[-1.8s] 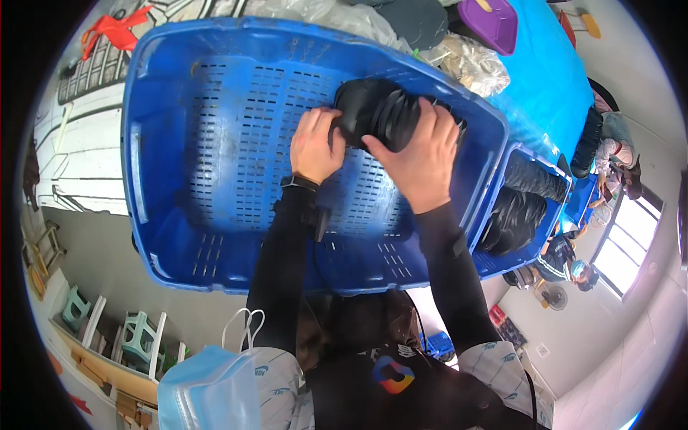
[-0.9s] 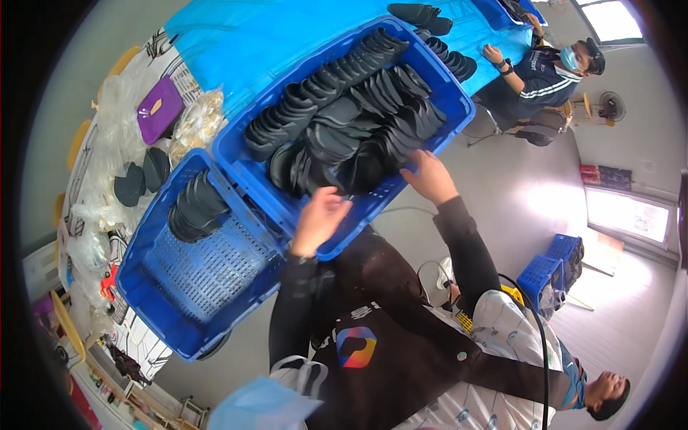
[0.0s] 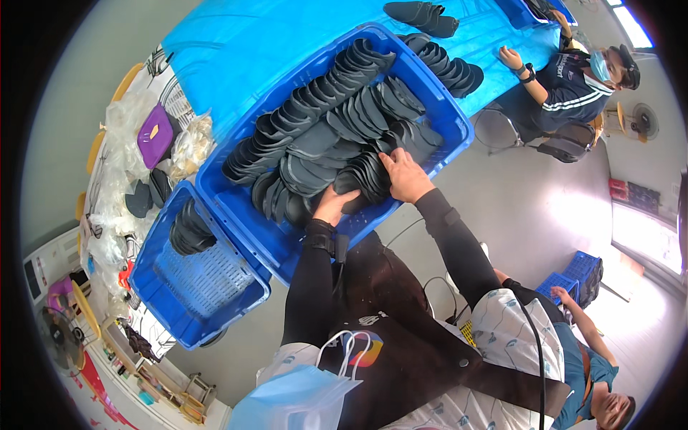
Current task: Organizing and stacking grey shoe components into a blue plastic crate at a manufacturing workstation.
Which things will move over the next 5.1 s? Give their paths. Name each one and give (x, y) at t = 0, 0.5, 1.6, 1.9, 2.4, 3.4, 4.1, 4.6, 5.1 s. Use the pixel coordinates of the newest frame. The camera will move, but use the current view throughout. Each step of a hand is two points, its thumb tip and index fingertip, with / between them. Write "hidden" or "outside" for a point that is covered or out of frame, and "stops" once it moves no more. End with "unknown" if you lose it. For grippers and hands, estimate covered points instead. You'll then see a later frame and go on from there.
stack of dark grey shoe pieces: (363, 180) (366, 181) (211, 279) (201, 304) (186, 347) (208, 297) (205, 301) (203, 287) (173, 289)
left hand: (359, 190)/(356, 174) (359, 192)/(360, 174) (202, 314)/(208, 246) unknown
right hand: (396, 181)/(383, 152) (397, 186)/(381, 158) (218, 322)/(208, 259) (205, 314)/(200, 285) (194, 342)/(194, 329) (202, 352)/(182, 291) (206, 348)/(183, 301) (208, 313)/(193, 288) (217, 270)/(215, 264)

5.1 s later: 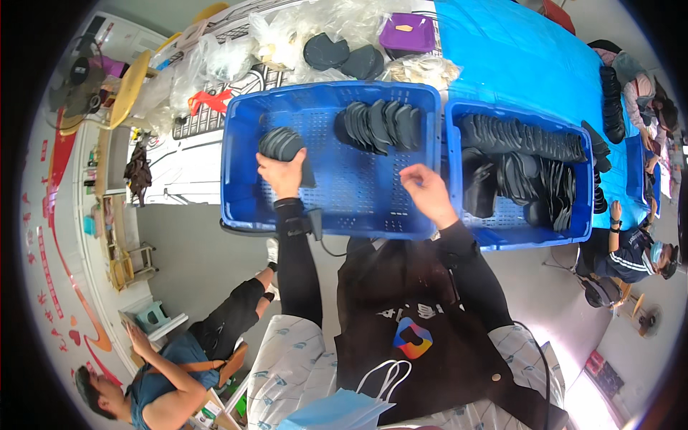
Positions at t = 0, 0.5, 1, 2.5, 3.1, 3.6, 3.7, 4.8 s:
stack of dark grey shoe pieces: (284, 150) (325, 117) (325, 124) (338, 119) (329, 117) (329, 117) (326, 118) (336, 110)
left hand: (306, 147)/(257, 151) (344, 120)/(302, 116) (308, 118)/(306, 116) (361, 146)/(317, 119) (399, 147)/(395, 141) (327, 145)/(299, 125) (329, 141)/(301, 116) (521, 234)/(518, 217)
right hand: (406, 178)/(404, 171) (384, 154)/(389, 149) (342, 146)/(354, 145) (431, 147)/(446, 112) (428, 146)/(437, 117) (393, 156)/(399, 135) (363, 170)/(367, 156) (576, 235)/(578, 225)

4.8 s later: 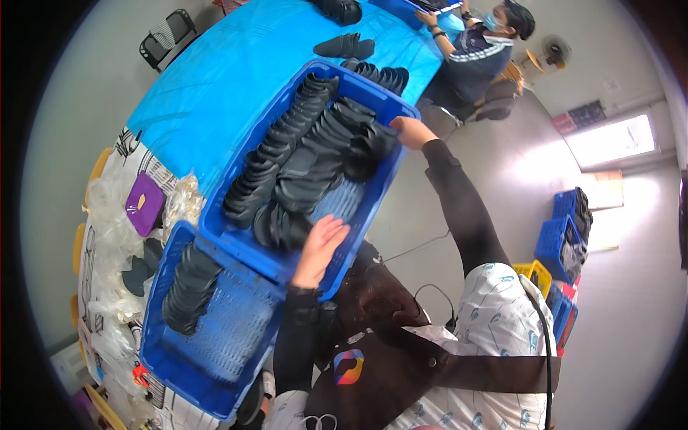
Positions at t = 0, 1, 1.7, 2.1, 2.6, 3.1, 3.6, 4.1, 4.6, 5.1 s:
stack of dark grey shoe pieces: (370, 148) (350, 138) (311, 289) (295, 340) (292, 328) (308, 319) (272, 339) (213, 377) (163, 350) (165, 346)
left hand: (342, 229)/(331, 213) (344, 181)/(314, 159) (286, 306)/(268, 306) (244, 343)/(222, 308) (253, 343)/(235, 317) (276, 329)/(249, 307) (246, 335)/(233, 313) (218, 368)/(204, 361) (181, 356)/(175, 350) (171, 343)/(171, 340)
right hand: (398, 133)/(390, 123) (383, 176)/(364, 123) (361, 291)/(309, 250) (362, 348)/(291, 309) (331, 310)/(271, 278) (342, 319)/(285, 265) (300, 323)/(260, 283) (218, 369)/(207, 341) (175, 349)/(178, 335) (200, 337)/(199, 328)

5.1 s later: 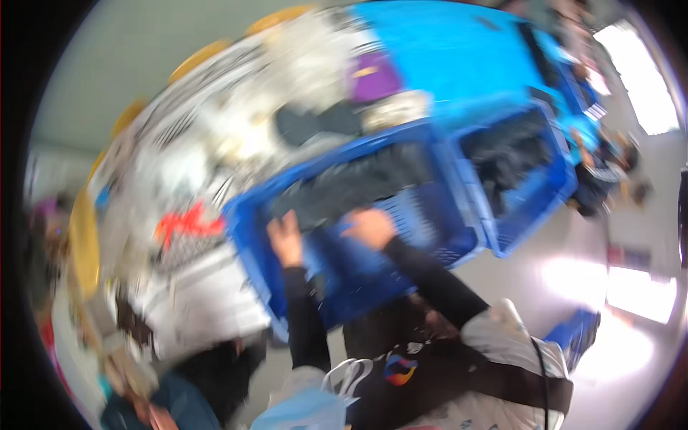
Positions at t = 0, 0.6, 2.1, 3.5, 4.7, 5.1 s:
stack of dark grey shoe pieces: (303, 204) (332, 206) hidden (323, 209) stops
left hand: (296, 207)/(289, 205) (300, 213)/(282, 212) (564, 206)/(560, 202) (567, 176)/(563, 175) (571, 180)/(566, 177) (570, 182)/(566, 180)
right hand: (351, 223)/(356, 214) (476, 235)/(476, 232) (620, 192)/(613, 182) (613, 137)/(606, 130) (620, 157)/(614, 145) (601, 162)/(596, 157)

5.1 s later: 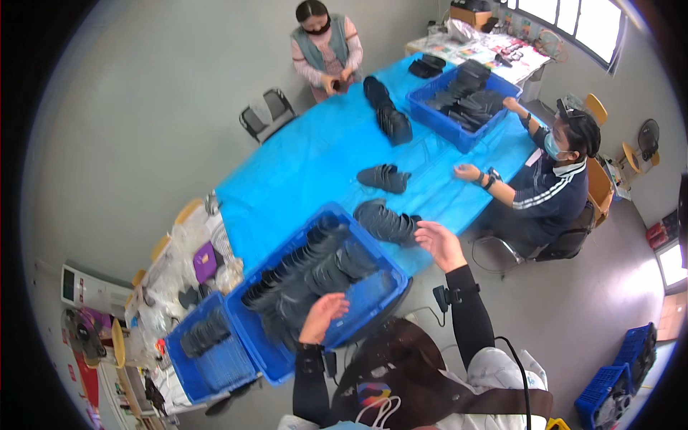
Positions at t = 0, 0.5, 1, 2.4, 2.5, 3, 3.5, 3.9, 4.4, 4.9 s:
stack of dark grey shoe pieces: (279, 328) (279, 328) (279, 328) (223, 320) (221, 325) (224, 354) (221, 353) (219, 354) (213, 351) (211, 352)
left hand: (338, 294)/(344, 290) (339, 302)/(344, 299) (279, 338)/(262, 339) (226, 326)/(217, 310) (216, 334)/(217, 315) (205, 352)/(212, 327) (204, 354)/(213, 333) (202, 355)/(213, 337) (199, 353)/(211, 337) (201, 349)/(217, 336)
right hand: (438, 215)/(423, 214) (418, 258)/(417, 259) (353, 300)/(350, 296) (233, 336)/(233, 316) (229, 343)/(221, 317) (234, 359)/(227, 337) (257, 347)/(251, 336) (256, 346)/(250, 336) (248, 298)/(256, 329) (249, 284)/(257, 318)

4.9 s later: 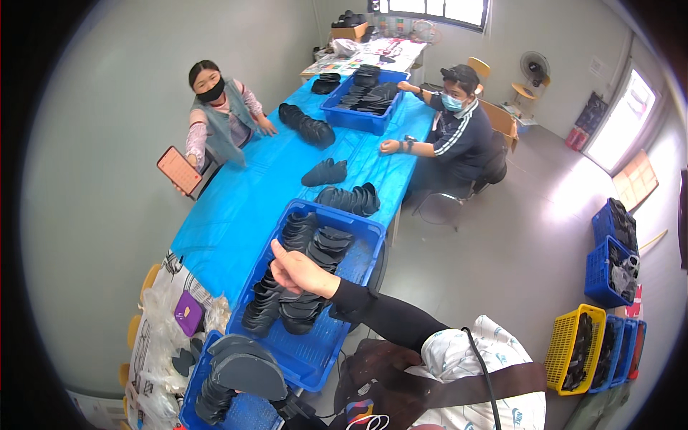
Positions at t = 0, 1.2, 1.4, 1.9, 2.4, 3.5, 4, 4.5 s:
stack of dark grey shoe pieces: (247, 367) (256, 365) (258, 366) (273, 342) outside outside (243, 429) (244, 425)
left hand: (236, 364)/(246, 348) (241, 366)/(262, 357) (242, 364)/(265, 356) (276, 389)/(307, 362) outside (225, 428)/(224, 412) outside/(215, 419) outside/(228, 412)
right hand: (276, 238)/(288, 281) (349, 283)/(350, 246) (353, 277)/(357, 227) (386, 333)/(378, 332) outside outside outside/(251, 425) outside/(257, 426)

